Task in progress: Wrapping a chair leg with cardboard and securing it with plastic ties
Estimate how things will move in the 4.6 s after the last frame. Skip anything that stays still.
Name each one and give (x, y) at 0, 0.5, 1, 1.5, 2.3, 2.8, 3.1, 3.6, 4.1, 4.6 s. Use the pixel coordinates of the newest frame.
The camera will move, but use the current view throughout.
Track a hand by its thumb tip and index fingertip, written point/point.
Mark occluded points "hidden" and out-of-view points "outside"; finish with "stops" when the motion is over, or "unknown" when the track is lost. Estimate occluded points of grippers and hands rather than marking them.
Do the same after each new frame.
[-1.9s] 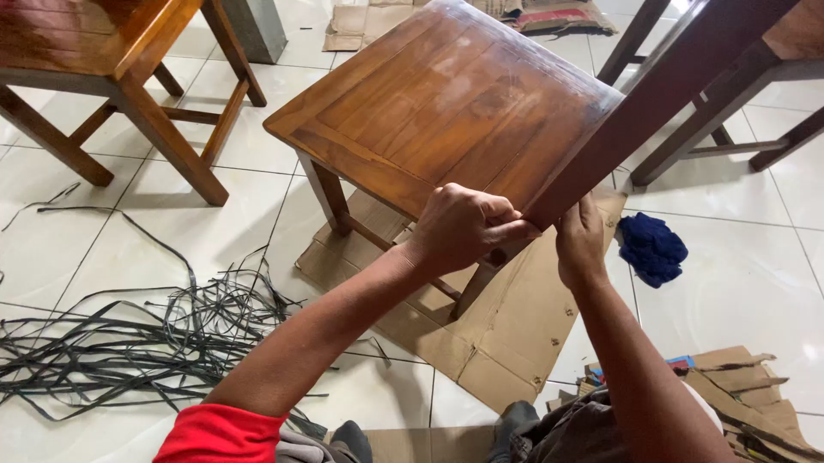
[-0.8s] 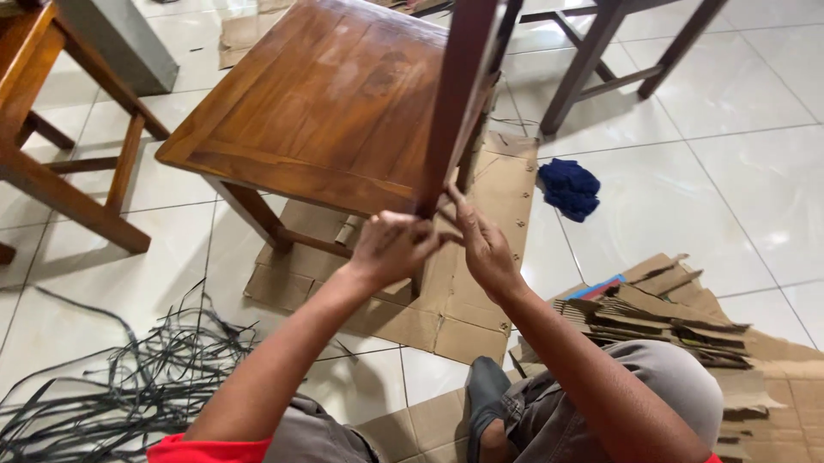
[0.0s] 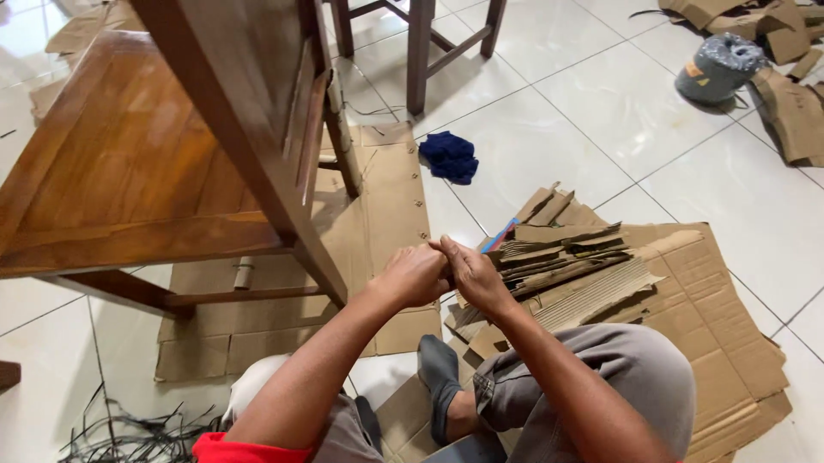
curled brown cardboard strip: hidden hidden hidden hidden (555, 253) (554, 251) (553, 252) (556, 252) (538, 249) (518, 274)
left hand: (441, 283)/(435, 285) (468, 293)/(465, 285) (465, 290)/(461, 281) (461, 292)/(455, 282) (456, 291)/(454, 281) (457, 291)/(455, 280) (457, 292)/(455, 283) (456, 293)/(454, 285) (485, 272)/(471, 260) (464, 277)/(469, 252)
right hand: (440, 236)/(421, 243) (470, 306)/(474, 293) (483, 316)/(479, 306) (484, 295)/(480, 293) (502, 296)/(507, 286) (492, 305)/(501, 294) (503, 283)/(506, 293) (513, 282)/(517, 282) (510, 275)/(511, 268) (484, 305)/(492, 296)

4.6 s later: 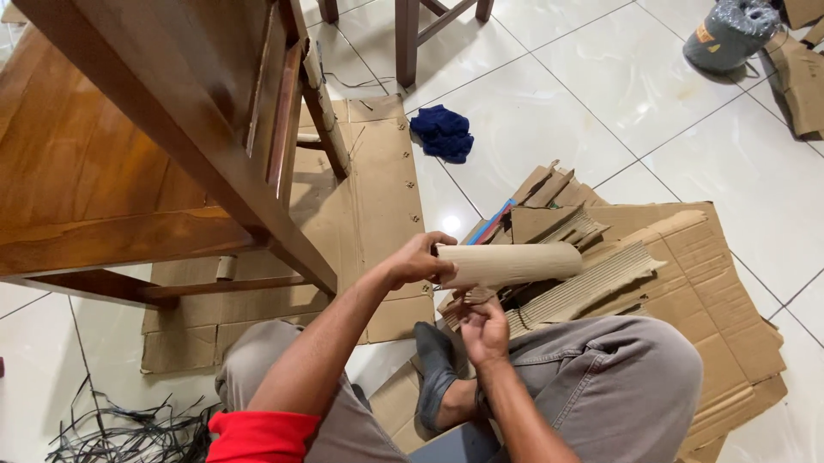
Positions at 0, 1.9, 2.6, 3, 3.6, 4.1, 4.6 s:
curled brown cardboard strip: (509, 264) (340, 263) (311, 252) (307, 253) (301, 246) stops
left hand: (452, 269)/(457, 241) (332, 286)/(326, 290) (314, 265)/(297, 264) (309, 259)/(297, 265) (306, 263)/(301, 261) (300, 267)/(298, 266) (300, 257)/(297, 252)
right hand: (473, 296)/(482, 287) (364, 272)/(359, 266) (338, 251)/(336, 241) (336, 239)/(338, 237) (300, 265)/(294, 241) (298, 266)/(294, 252) (293, 263)/(290, 249)

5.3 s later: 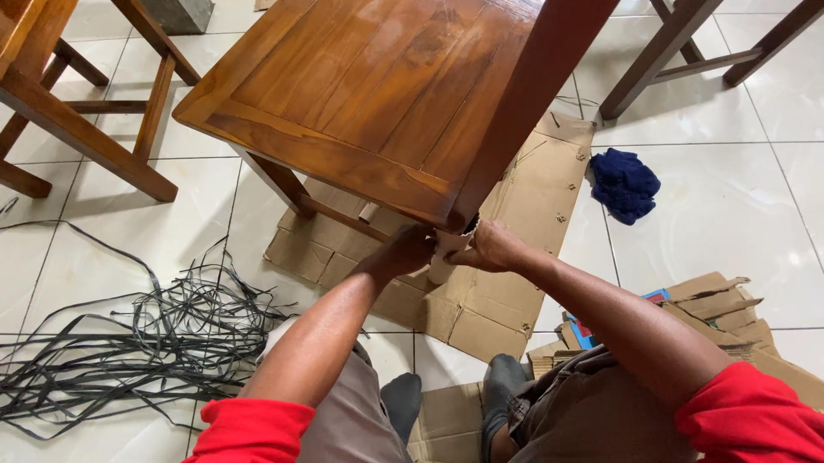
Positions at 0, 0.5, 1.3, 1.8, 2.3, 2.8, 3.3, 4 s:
left hand: (435, 240)/(439, 244) (418, 246)/(414, 249) (407, 264)/(420, 251) (412, 293)/(411, 279) (330, 320)/(338, 303) (362, 367)/(359, 343) (364, 360)/(348, 341) (406, 356)/(402, 353)
right hand: (442, 262)/(458, 254) (452, 270)/(463, 248) (491, 281)/(493, 258) (486, 301)/(481, 276) (457, 352)/(452, 327) (408, 353)/(407, 334) (399, 342)/(395, 327) (382, 320)/(387, 310)

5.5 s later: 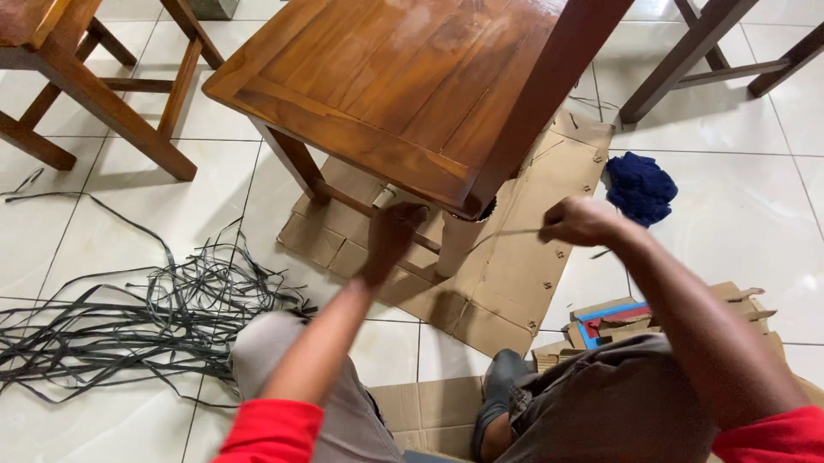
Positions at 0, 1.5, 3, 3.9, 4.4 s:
curled brown cardboard strip: (458, 239) (462, 229) (461, 221) stops
left hand: (426, 213)/(426, 216) (453, 239)/(442, 218) (458, 248)/(460, 246) stops
right hand: (539, 238)/(545, 239) (464, 243)/(474, 236) (469, 240)/(494, 244) (477, 258)/(472, 231) (458, 276)/(451, 251)

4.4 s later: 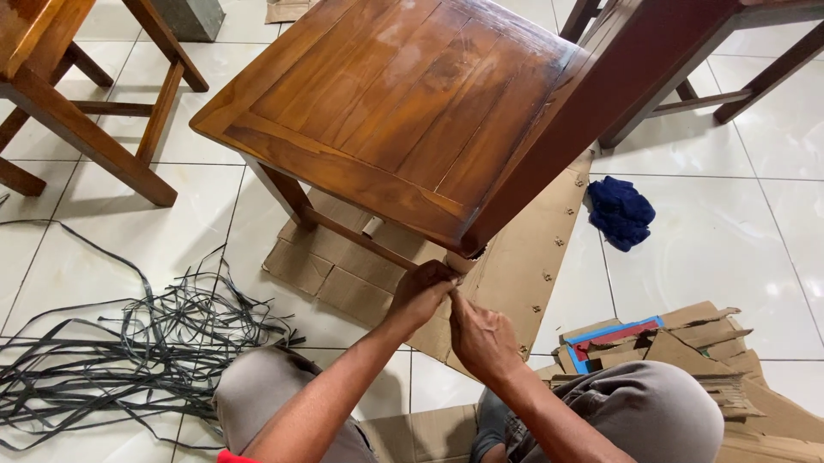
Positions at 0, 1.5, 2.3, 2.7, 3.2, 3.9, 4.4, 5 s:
left hand: (459, 285)/(454, 287) (447, 284)/(451, 285) (456, 305)/(452, 301) (451, 310)/(452, 311) (455, 292)/(456, 290) (455, 281)/(456, 280) (448, 271)/(449, 276) (460, 288)/(456, 288)
right hand: (456, 314)/(448, 289) (443, 322)/(436, 303) (454, 286)/(458, 288) (457, 286)/(457, 288) (467, 293)/(470, 299) (468, 299)/(473, 304) (482, 292)/(476, 290) (487, 290)/(477, 273)

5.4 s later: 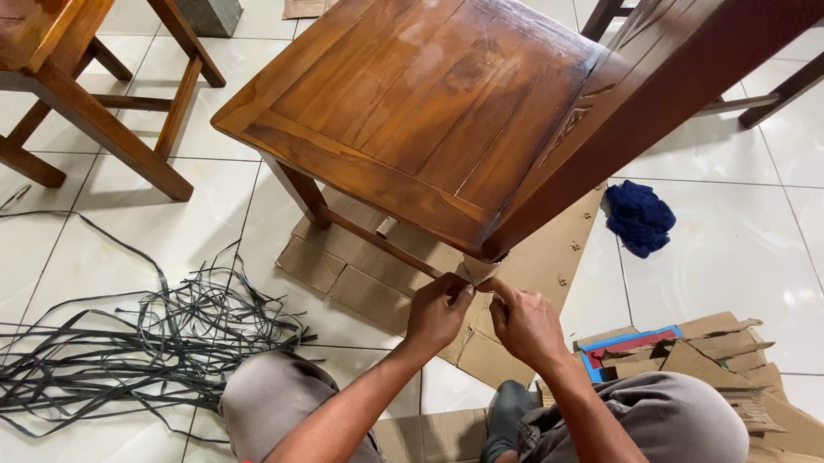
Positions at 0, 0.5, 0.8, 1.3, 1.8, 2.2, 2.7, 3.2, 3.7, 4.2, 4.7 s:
left hand: (469, 290)/(466, 295) (470, 290)/(465, 295) (472, 285)/(468, 288) (469, 284)/(467, 286) (475, 280)/(473, 281) (467, 274)/(463, 275) (450, 264)/(456, 272) (459, 294)/(464, 279) (454, 287)/(457, 290) (446, 273)/(445, 273) (441, 289)/(448, 293)
right hand: (499, 306)/(482, 292) (494, 307)/(480, 292) (488, 305)/(478, 291) (476, 293)/(477, 292) (472, 291)/(473, 292) (480, 283)/(475, 285) (479, 284)/(478, 280) (470, 288)/(469, 289) (470, 289)/(472, 284) (490, 279)/(489, 277) (485, 281)/(487, 282)

